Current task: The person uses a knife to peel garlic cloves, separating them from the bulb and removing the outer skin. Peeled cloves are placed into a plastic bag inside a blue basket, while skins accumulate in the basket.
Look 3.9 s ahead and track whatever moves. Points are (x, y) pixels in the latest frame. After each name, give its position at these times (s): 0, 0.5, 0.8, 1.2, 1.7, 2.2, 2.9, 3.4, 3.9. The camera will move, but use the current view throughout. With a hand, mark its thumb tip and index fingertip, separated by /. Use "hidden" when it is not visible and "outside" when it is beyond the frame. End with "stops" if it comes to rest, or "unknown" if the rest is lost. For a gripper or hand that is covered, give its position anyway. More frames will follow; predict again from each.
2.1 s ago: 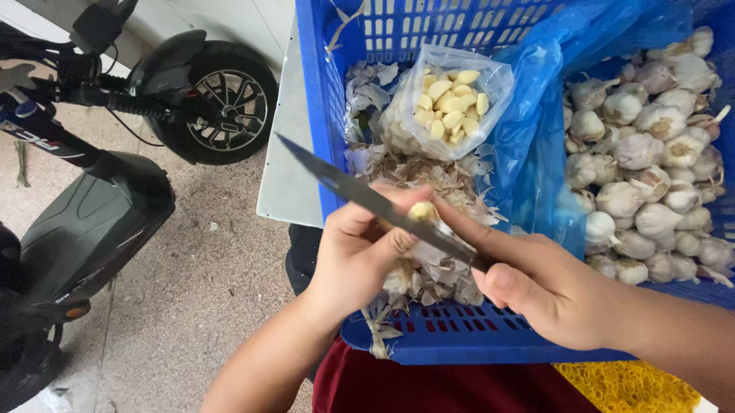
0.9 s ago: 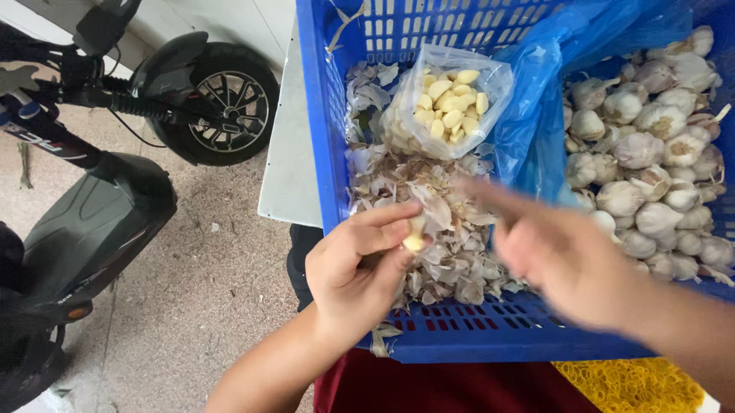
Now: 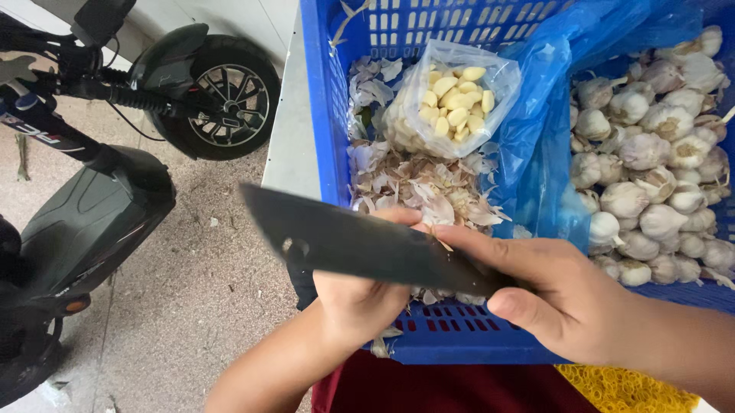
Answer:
cleaver knife: (385, 249) (394, 264) (492, 192) (436, 193) (431, 176) (486, 132) (401, 212) (398, 229) (408, 211)
garlic clove: (427, 231) (431, 231) (411, 244) (434, 227) (435, 232) (413, 201) (423, 200) hidden hidden
left hand: (413, 248)/(421, 238) (421, 267)/(417, 246) (412, 245)/(398, 235) (442, 255)/(424, 226) (424, 249)/(422, 222) (398, 201)/(420, 180) (407, 221)/(415, 187) (411, 227)/(427, 202) (420, 244)/(421, 206)
right hand: (496, 298)/(451, 226) (510, 314)/(464, 220) (538, 243)/(485, 173) (524, 268)/(460, 202) (539, 255)/(467, 254) (558, 230)/(519, 260) (499, 265)/(464, 207) (497, 277)/(458, 202) (509, 270)/(467, 204)

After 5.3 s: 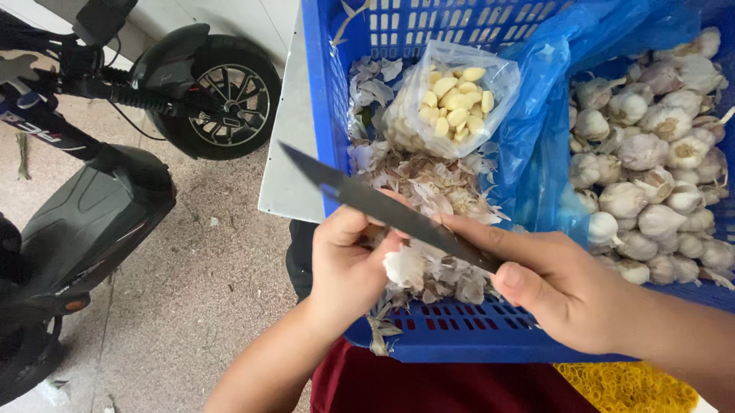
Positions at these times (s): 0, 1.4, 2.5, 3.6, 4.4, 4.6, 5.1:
cleaver knife: (402, 218) (506, 150) (417, 255) (436, 213) (401, 290) (404, 259) (406, 249)
partial garlic bulb: hidden (435, 284) (414, 301) hidden hidden hidden hidden
garlic clove: hidden (457, 250) (455, 228) (468, 205) (446, 234) (454, 228) (443, 227)
left hand: (412, 227)/(410, 210) (435, 263)/(470, 234) (429, 236)/(435, 226) (464, 268)/(460, 222) (448, 257)/(445, 223) (478, 250)/(472, 217) (454, 251)/(444, 225)
right hand: (499, 272)/(457, 223) (578, 202)/(504, 187) (522, 299)/(477, 218) (565, 269)/(501, 205) (487, 324)/(458, 223) (494, 298)/(465, 218) (506, 289)/(463, 220)

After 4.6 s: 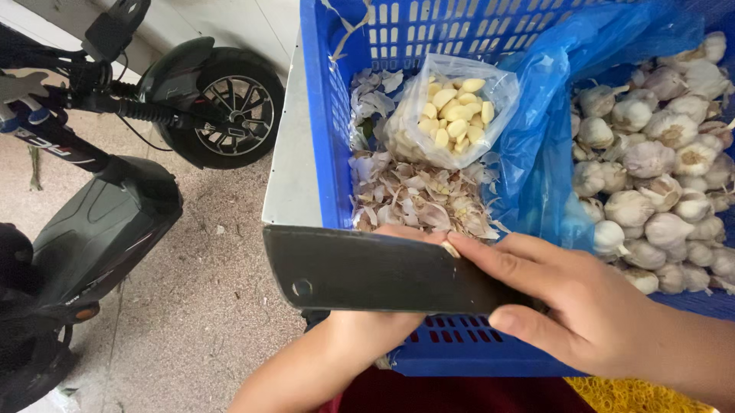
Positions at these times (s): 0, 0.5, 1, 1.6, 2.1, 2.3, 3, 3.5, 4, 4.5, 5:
cleaver knife: (402, 275) (404, 266) (416, 227) (399, 267) (527, 126) (580, 124) (460, 147) (488, 136) (455, 197) (492, 260) (377, 292)
partial garlic bulb: hidden hidden hidden hidden hidden hidden (430, 299) (450, 314) (404, 301) hidden hidden
garlic clove: (448, 247) (440, 244) (433, 247) (440, 245) (415, 220) (447, 165) hidden hidden hidden hidden hidden
garlic clove: hidden hidden hidden hidden hidden hidden hidden (464, 270) (446, 280) (413, 264) (418, 259)
white garlic husk piece: hidden hidden hidden hidden hidden hidden (442, 247) (489, 234) (513, 268) (410, 245) (410, 245)
left hand: (472, 269)/(466, 235) (451, 268)/(441, 241) (442, 268)/(434, 236) (442, 277)/(438, 224) (430, 242)/(436, 199) (434, 194)/(443, 149) (453, 236)/(450, 213) (445, 240)/(451, 226) (455, 298)/(443, 269) (425, 274)/(411, 258) (413, 266)/(410, 263)
right hand: (492, 314)/(462, 233) (503, 306)/(460, 236) (505, 285)/(466, 230) (493, 314)/(461, 239) (600, 236)/(537, 262) (636, 209)/(552, 251) (474, 266)/(456, 215) (481, 273)/(471, 239) (490, 301)/(481, 200) (512, 300)/(472, 233) (470, 336)/(439, 246)

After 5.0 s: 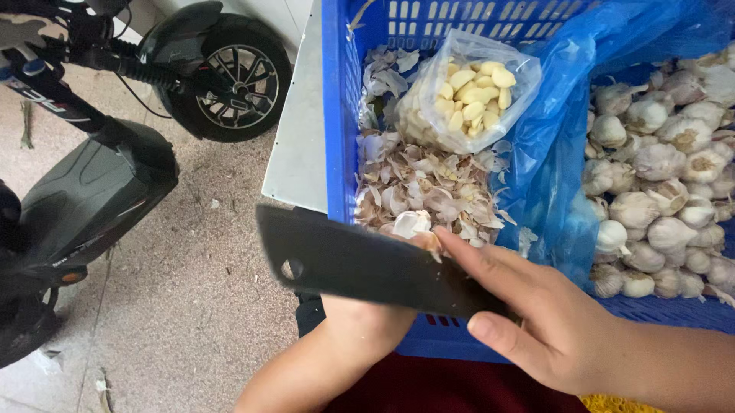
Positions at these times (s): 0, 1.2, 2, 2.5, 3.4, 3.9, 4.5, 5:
cleaver knife: (385, 270) (395, 268) (399, 259) (424, 222) (461, 241) (490, 223) (411, 243) (414, 223)
garlic clove: (427, 242) (434, 246) (435, 245) (440, 238) (435, 239) (423, 238) (437, 232) (449, 172)
left hand: (422, 249)/(420, 245) (428, 264)/(425, 254) (436, 262)/(433, 249) (440, 264)/(446, 231) (431, 249)/(446, 226) (421, 252)/(418, 203) (423, 252)/(415, 216) (434, 253)/(430, 222)
right hand: (478, 321)/(452, 230) (488, 316)/(453, 240) (508, 307)/(454, 237) (496, 290)/(458, 233) (513, 275)/(467, 226) (543, 276)/(494, 213) (508, 299)/(473, 224) (508, 288)/(473, 226)

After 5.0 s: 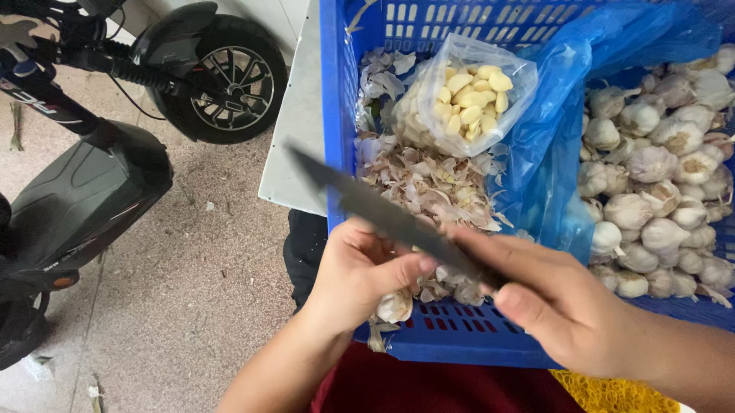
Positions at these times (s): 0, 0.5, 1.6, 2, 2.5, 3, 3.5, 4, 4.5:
cleaver knife: (408, 229) (648, 135) (561, 132) (495, 207) (555, 132) (615, 150) (506, 134) (541, 144) (517, 129)
partial garlic bulb: (394, 305) hidden (501, 231) (491, 261) (515, 274) (565, 323) (520, 273) (517, 281) (511, 264)
garlic clove: (442, 178) (454, 117) hidden hidden hidden hidden hidden hidden hidden
left hand: (428, 260)/(424, 228) (470, 128)/(473, 76) (502, 294)/(473, 213) (470, 289)/(480, 235) (491, 292)/(468, 283) (478, 296)/(449, 299) (511, 306)/(513, 230) (504, 322)/(526, 258) (466, 257)/(471, 207)
right hand: (503, 294)/(467, 232) (666, 273)/(554, 268) (529, 249)/(509, 227) (484, 279)/(503, 202) (516, 285)/(506, 238) (587, 298)/(522, 235) (529, 244)/(503, 232) (538, 291)/(507, 216) (539, 276)/(511, 210)

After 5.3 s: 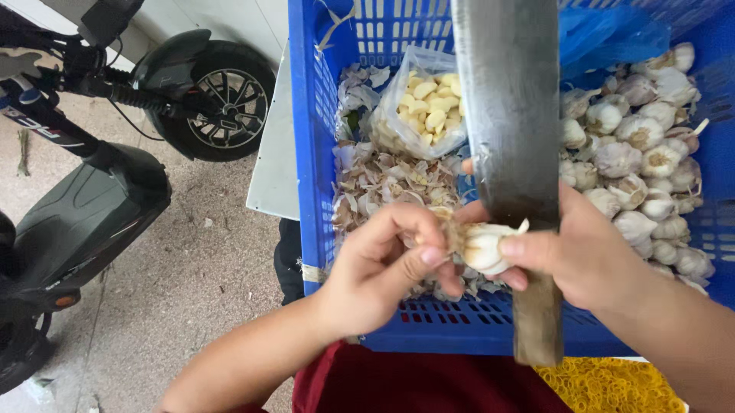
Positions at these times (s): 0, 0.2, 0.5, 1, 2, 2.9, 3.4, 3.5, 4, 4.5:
cleaver knife: (514, 132) (543, 118) (532, 113) (408, 170) (387, 234) (535, 119) (587, 117) (522, 124) (411, 219) (415, 188)
partial garlic bulb: (488, 247) (486, 245) (488, 228) (411, 251) hidden hidden (379, 236) (378, 235) hidden hidden
garlic clove: hidden (427, 215) (381, 176) (411, 204) hidden (375, 211) (386, 187) (377, 178) (425, 203) (421, 218)
left hand: (439, 252)/(441, 235) (429, 242)/(438, 196) (378, 174)/(401, 170) (424, 216)/(436, 185) (424, 247)/(420, 223) (417, 230)/(390, 174) (382, 199)/(394, 164) (367, 201)/(381, 168) (414, 237)/(414, 200) (417, 242)/(418, 215)
right hand: (505, 244)/(470, 182) (494, 271)/(480, 212) (478, 257)/(500, 185) (498, 258)/(476, 178) (479, 283)/(452, 211) (582, 191)/(511, 237) (631, 164)/(541, 196) (552, 181)/(514, 229) (509, 267)/(470, 199) (511, 255)/(457, 207)

